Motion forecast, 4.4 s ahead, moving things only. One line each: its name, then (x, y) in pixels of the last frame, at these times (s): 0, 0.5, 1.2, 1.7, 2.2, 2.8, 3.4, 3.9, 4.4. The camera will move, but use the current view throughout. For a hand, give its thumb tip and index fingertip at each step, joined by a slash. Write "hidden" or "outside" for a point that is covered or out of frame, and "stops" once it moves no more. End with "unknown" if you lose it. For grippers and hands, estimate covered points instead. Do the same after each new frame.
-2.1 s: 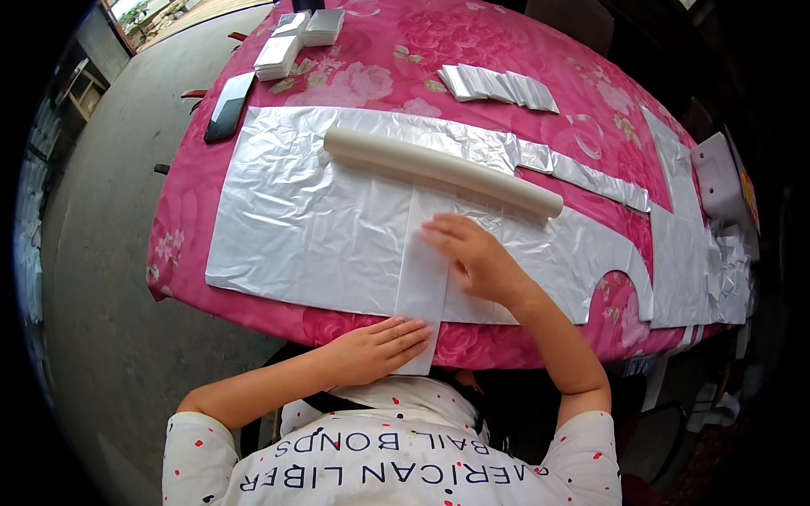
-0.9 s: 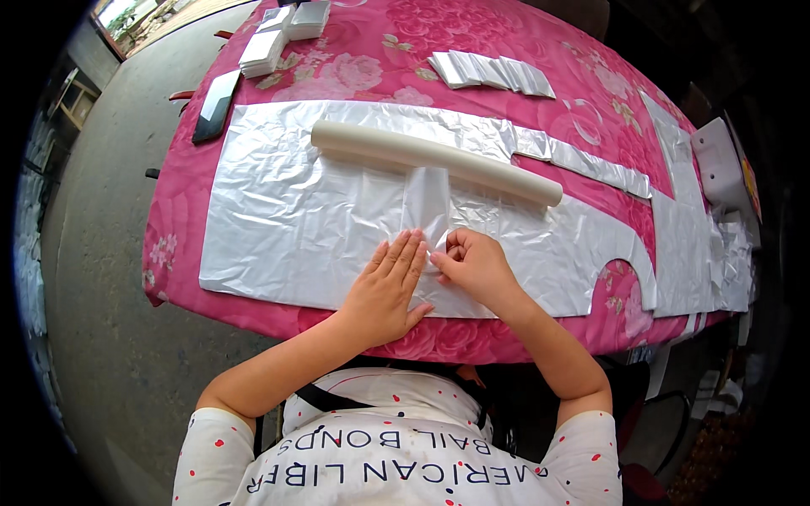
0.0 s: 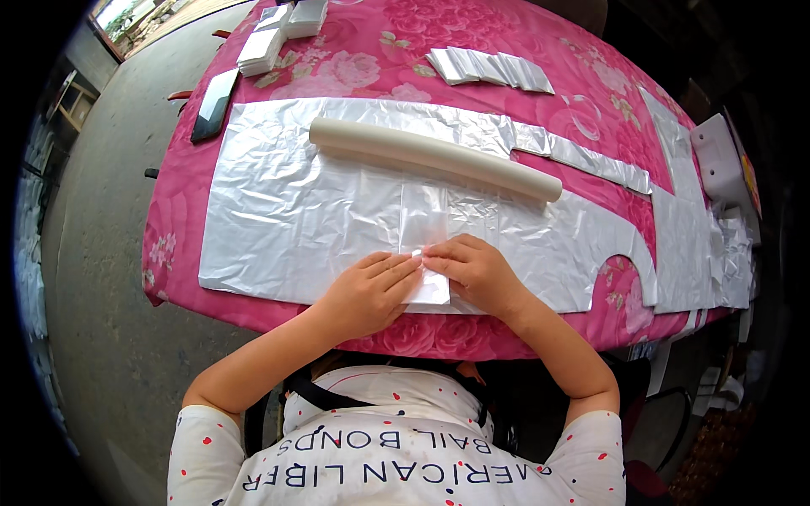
long cream plastic tube: (438, 156) (438, 156) (438, 156) (438, 156) (438, 156) (438, 156) (438, 156) (438, 168) (458, 231)
folded white plastic apron: (425, 253) (424, 228) (430, 232) (430, 229) (373, 257) (378, 276) (538, 84) (551, 82) (551, 82)
left hand: (395, 294)/(421, 265) (407, 241)/(395, 207) (457, 267)/(428, 200) (454, 275)/(416, 193) (321, 351)/(335, 347) (338, 343)/(331, 313) (335, 340)/(322, 306) (358, 337)/(348, 287) (469, 297)/(469, 237)
right hand: (447, 272)/(426, 260) (439, 236)/(443, 250) (436, 228)/(444, 246) (462, 267)/(474, 256) (336, 282)/(343, 236) (399, 277)/(400, 269) (544, 90)/(553, 85) (502, 225)/(505, 183) (538, 262)/(543, 231)

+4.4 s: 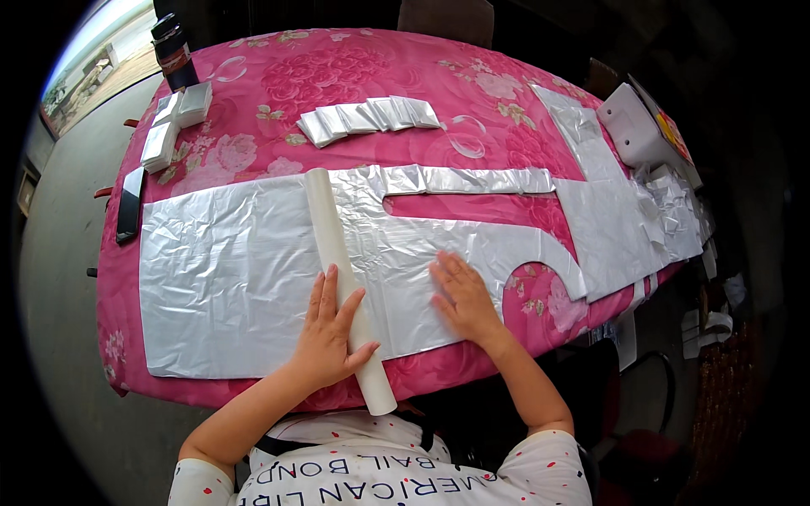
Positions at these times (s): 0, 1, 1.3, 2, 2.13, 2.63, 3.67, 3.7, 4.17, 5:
long cream plastic tube: (342, 291) (364, 297) (366, 297) (367, 297) (361, 296) (361, 296) (361, 296) (361, 296) (375, 299) (386, 304)
thin white plastic apron: (304, 268) (304, 268) (304, 268) (324, 272) (321, 275) (316, 274) (315, 275) (317, 274) (311, 274) (317, 265)
left hand: (374, 345)/(359, 292) (396, 348)/(386, 306) (396, 352)/(391, 310) (399, 351)/(399, 311) (413, 352)/(411, 314) (373, 328)/(390, 338) (248, 318)/(256, 324) (230, 318)/(237, 325) (216, 286)/(221, 267) (369, 296)/(364, 259)
right hand: (442, 294)/(440, 265) (477, 273)/(485, 268) (522, 253)/(527, 235) (533, 272)/(544, 275) (473, 302)/(488, 301) (389, 334)/(395, 308) (548, 284)/(558, 275) (504, 316)/(517, 306) (395, 407)/(409, 401) (378, 217)/(384, 245)

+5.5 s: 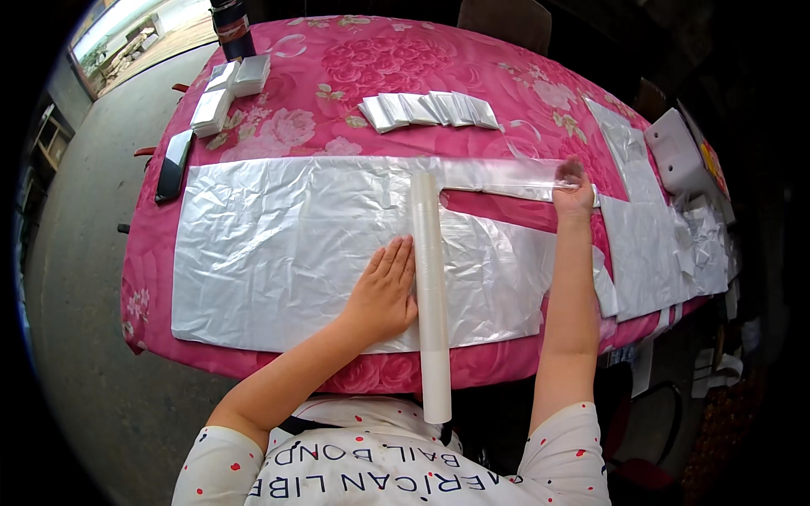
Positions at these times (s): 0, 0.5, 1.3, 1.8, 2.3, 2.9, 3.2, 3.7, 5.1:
long cream plastic tube: (432, 293) (432, 293) (432, 293) (432, 293) (416, 302) (232, 288) (194, 279) (226, 258) (297, 305)
thin white plastic apron: (359, 250) (349, 247) (352, 250) (350, 248) (332, 252) (241, 281) (200, 259) (237, 229) (306, 274)
right hand: (582, 168)/(577, 156) (254, 226)/(255, 212) (454, 189)/(474, 151) (577, 173)/(604, 171) (413, 327)/(404, 278) (245, 302)/(228, 270) (179, 282)/(169, 249) (192, 245)/(216, 217) (271, 335)/(308, 267)

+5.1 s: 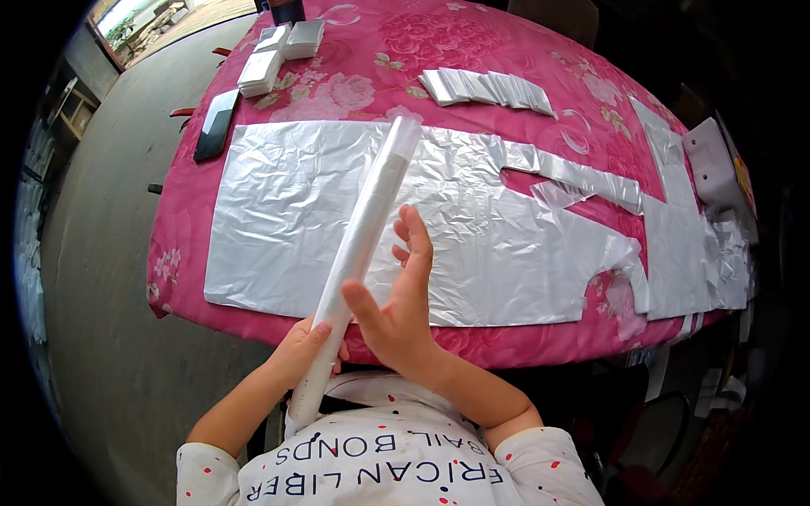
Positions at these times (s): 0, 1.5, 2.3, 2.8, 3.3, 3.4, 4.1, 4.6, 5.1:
long cream plastic tube: (348, 272) (345, 323) (337, 357) (399, 298) (429, 262) (429, 262) (576, 227) (423, 292) (447, 166)
thin white plastic apron: (361, 240) (371, 281) (482, 223) (445, 232) (438, 225) (438, 226) (433, 244) (432, 256) (429, 271)
left hand: (330, 319)/(347, 324) (321, 372)/(336, 364) (305, 405)/(316, 389) (358, 320)/(374, 279) (414, 365)/(430, 302) (415, 371)/(432, 310) (415, 374)/(436, 313) (410, 361)/(441, 341) (411, 367)/(439, 344)
right hand: (335, 299)/(379, 229) (428, 179)/(425, 184) (545, 165)/(544, 170) (492, 159)/(492, 164) (466, 152)/(469, 149) (470, 148)/(481, 131) (574, 242)/(586, 222) (444, 303)/(430, 270) (459, 190)/(456, 156)

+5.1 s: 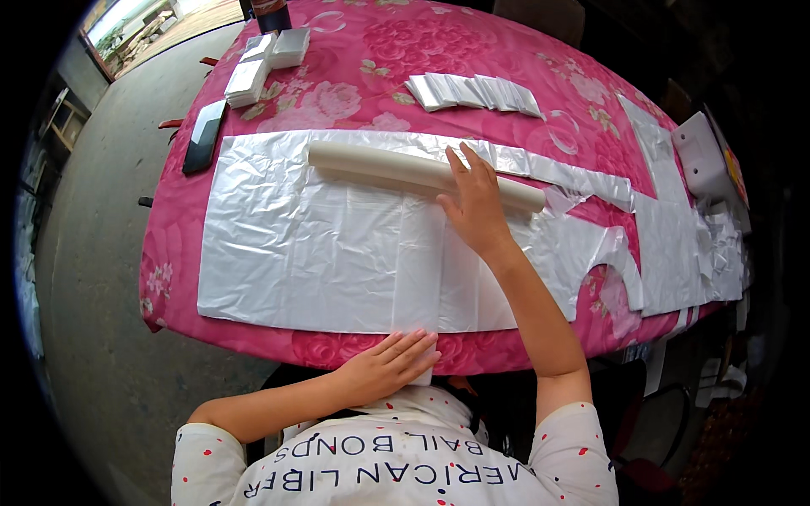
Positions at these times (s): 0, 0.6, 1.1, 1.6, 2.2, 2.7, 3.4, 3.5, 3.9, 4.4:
thin white plastic apron: (418, 278) (421, 301) (420, 248) (423, 245) (426, 245) (424, 286) (431, 264) (433, 263) (438, 267) (413, 347)
left hand: (405, 374)/(431, 350) (396, 355)/(419, 321) (390, 286)/(390, 245) (430, 324)/(421, 269) (405, 295)/(421, 264) (392, 322)/(420, 290) (411, 278)/(391, 235) (413, 276)/(396, 226) (449, 304)/(435, 237) (404, 373)/(419, 314)
right hand: (443, 196)/(439, 162) (439, 317)/(423, 300) (437, 276)/(437, 282) (434, 288)/(443, 273) (450, 273)/(432, 252) (440, 308)/(429, 299) (444, 272)/(448, 284) (445, 272)/(448, 285) (442, 279)/(449, 284) (454, 352)/(458, 337)

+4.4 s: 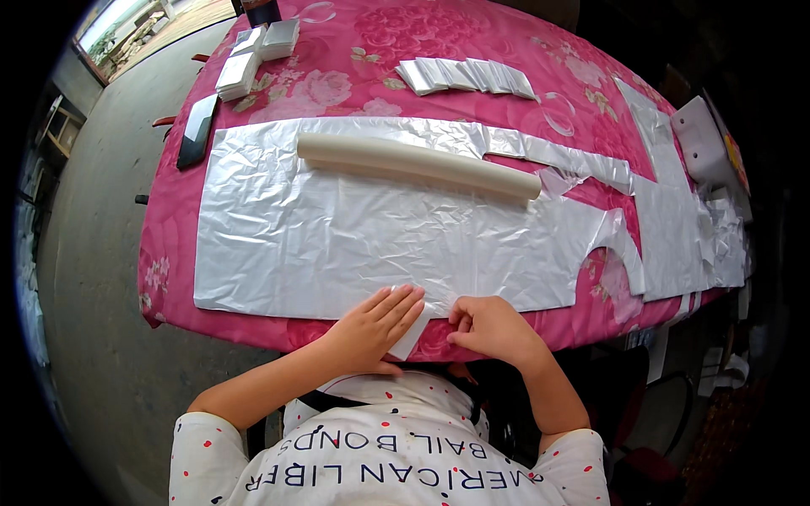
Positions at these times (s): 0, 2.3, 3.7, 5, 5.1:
thin white plastic apron: (408, 334) (543, 85) stops
left hand: (401, 360)/(415, 300) (332, 335)/(318, 297) (336, 336)/(319, 297) (328, 335)/(314, 297) (329, 334)/(316, 296)

